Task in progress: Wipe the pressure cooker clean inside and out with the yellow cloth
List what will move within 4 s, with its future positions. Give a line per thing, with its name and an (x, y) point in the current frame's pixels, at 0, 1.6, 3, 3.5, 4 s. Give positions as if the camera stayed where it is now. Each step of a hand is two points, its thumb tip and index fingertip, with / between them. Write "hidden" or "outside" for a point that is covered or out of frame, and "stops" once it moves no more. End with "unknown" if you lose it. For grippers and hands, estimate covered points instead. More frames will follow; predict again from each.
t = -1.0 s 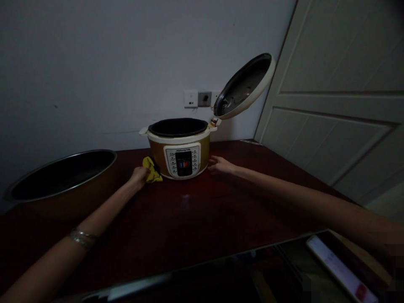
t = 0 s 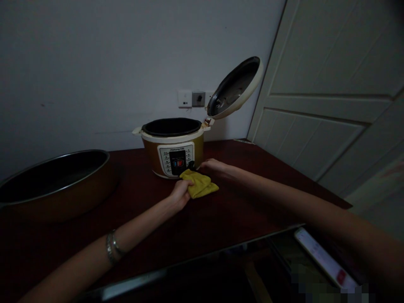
yellow and black cloth: (198, 183) (190, 204) stops
white and brown pressure cooker lid: (235, 88) (235, 88) (234, 87) (209, 89) (184, 92)
right hand: (199, 170)/(196, 166) (240, 143)/(235, 142) (243, 95)/(232, 92) unknown

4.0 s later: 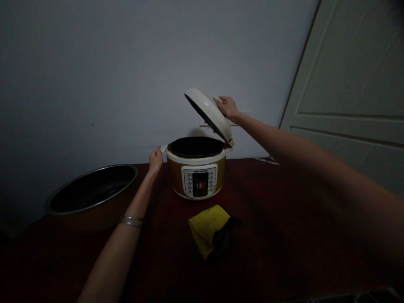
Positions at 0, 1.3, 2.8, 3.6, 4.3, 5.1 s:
white and brown pressure cooker lid: (210, 114) (195, 140) (195, 145) stops
right hand: (212, 101)/(212, 104) (193, 125)/(192, 123) (191, 131)/(190, 129) (191, 131)/(191, 130) (202, 129)/(198, 123) (216, 247)/(199, 229)

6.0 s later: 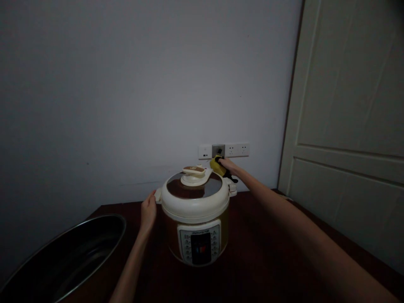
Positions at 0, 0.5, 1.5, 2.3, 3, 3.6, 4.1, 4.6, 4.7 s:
yellow and black cloth: (218, 167) (220, 171) (225, 181) (228, 193) (216, 193) (212, 173) (221, 197) (221, 199) (210, 206)

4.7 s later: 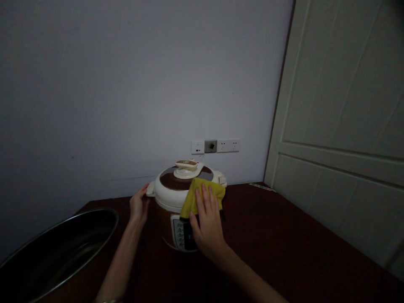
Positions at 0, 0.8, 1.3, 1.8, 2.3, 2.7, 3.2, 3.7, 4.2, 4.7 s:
yellow and black cloth: (202, 197) (174, 187) (158, 176) (174, 165) (183, 161) (184, 160) (164, 170) (153, 178) (148, 187) (148, 191)
left hand: (150, 190)/(150, 185) (180, 192)/(167, 181) (179, 164)/(179, 166) (182, 164)/(182, 168) (182, 163)/(183, 167) (178, 161)/(181, 165) (166, 171)/(167, 177) (155, 182)/(159, 182) (152, 184)/(159, 182) (151, 190)/(158, 182)
right hand: (191, 210)/(196, 188) (221, 175)/(220, 166) (220, 183)/(218, 177) stops

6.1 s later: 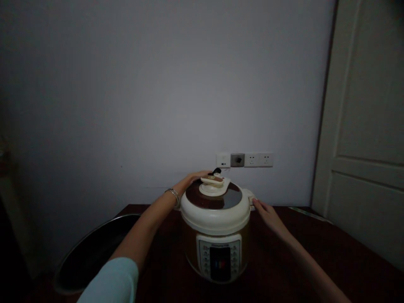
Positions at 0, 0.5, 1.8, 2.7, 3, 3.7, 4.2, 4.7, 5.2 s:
yellow and black cloth: (214, 173) (198, 179) (229, 213) (224, 180) (223, 175) (226, 180) (223, 177) (223, 194) (200, 194)
left hand: (214, 176)/(214, 180) (203, 179)/(207, 181) (227, 197)/(235, 194) (182, 192)/(185, 189) (183, 193)/(185, 189) (183, 193)/(187, 188) (183, 193)/(187, 188) (183, 193)/(187, 189) (184, 193)/(189, 193)
right hand: (252, 199)/(246, 199) (253, 200)/(247, 199) (236, 220)/(231, 196) unknown

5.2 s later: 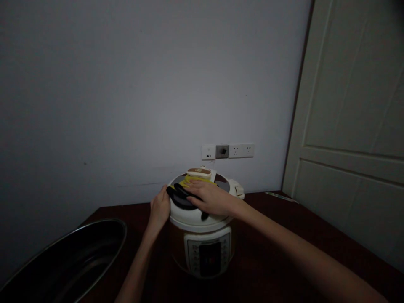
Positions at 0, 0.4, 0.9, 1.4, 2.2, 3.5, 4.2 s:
yellow and black cloth: (186, 189) (181, 187) (193, 195) (183, 191) (198, 166) (180, 185) (184, 206)
left hand: (167, 189)/(174, 189) (167, 190)/(174, 190) (157, 188)/(153, 177) (198, 201)/(193, 187) (200, 172)/(201, 175) (182, 191)/(191, 184) (188, 236)/(200, 203)
right hand: (188, 198)/(179, 188) (182, 196)/(173, 193) (197, 202)/(187, 182) (238, 183)/(236, 174) (236, 188)/(232, 182) (236, 189)/(232, 183) (222, 194)/(213, 183)

